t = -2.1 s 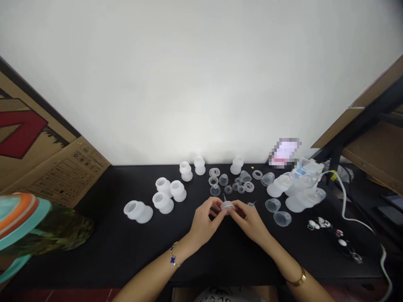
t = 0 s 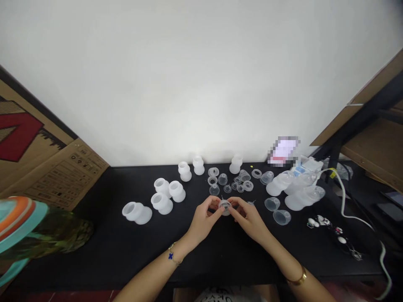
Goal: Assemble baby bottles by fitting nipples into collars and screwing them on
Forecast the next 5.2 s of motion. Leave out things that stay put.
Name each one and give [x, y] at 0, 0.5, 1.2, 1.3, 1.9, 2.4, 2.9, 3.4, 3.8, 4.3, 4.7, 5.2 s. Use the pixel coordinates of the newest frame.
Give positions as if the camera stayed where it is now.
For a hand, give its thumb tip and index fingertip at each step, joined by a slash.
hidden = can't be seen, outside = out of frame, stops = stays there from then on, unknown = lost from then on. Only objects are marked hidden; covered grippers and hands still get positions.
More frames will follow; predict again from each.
right hand: [228, 207]/[226, 203] [229, 208]/[228, 208] [228, 208]/[228, 210] [227, 208]/[228, 211] [227, 209]/[229, 211] [227, 210]/[227, 209] [226, 211]/[226, 209] [227, 210]/[225, 206] [226, 211]/[225, 208] [226, 212]/[225, 208] [226, 211]/[225, 207] [227, 210]/[228, 215]

